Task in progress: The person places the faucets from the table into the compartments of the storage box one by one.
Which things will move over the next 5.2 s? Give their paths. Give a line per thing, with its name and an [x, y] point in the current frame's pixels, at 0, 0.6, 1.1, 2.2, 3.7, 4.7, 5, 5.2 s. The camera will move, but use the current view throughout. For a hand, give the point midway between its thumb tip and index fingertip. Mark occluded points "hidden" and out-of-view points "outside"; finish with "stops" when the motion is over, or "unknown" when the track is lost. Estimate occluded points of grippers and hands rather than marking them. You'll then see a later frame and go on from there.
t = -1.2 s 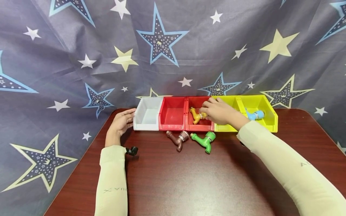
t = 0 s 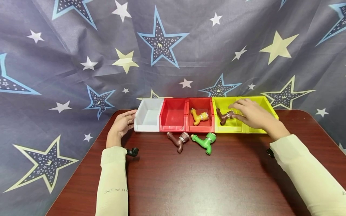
left hand: [133, 113] [133, 113] [133, 113] [133, 113] [141, 107] [171, 136] [175, 144] [176, 147]
right hand: [226, 113] [242, 104] [260, 100] [269, 111] [268, 115] stops

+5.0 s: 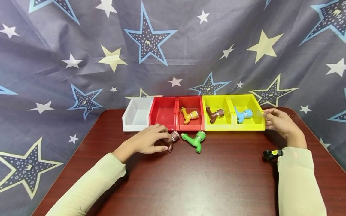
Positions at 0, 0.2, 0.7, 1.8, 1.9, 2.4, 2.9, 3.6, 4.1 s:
brown plastic faucet: [170, 140] [170, 140] [170, 141] [169, 136] [168, 133] [165, 119] [166, 113] stops
left hand: [165, 143] [166, 146] [168, 148] [164, 144] [163, 142] [160, 128] [161, 122] stops

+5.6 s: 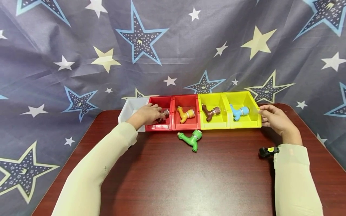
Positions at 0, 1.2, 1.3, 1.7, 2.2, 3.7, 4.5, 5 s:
green plastic faucet: [191, 140] [191, 140] [191, 140] [191, 140] [191, 140] [194, 140] [194, 139] [189, 133]
left hand: [157, 121] [164, 116] [166, 117] [174, 124] [186, 137] [192, 149] [189, 148] [184, 141]

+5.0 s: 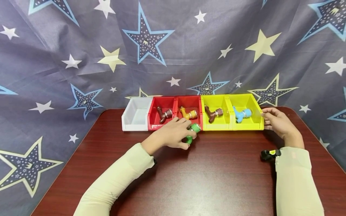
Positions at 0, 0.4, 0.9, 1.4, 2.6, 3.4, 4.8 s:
green plastic faucet: [191, 133] [181, 126] [168, 117] [155, 110] [140, 110] [139, 112] [140, 116]
left hand: [187, 141] [176, 134] [164, 124] [152, 117] [139, 118] [136, 119] [135, 121]

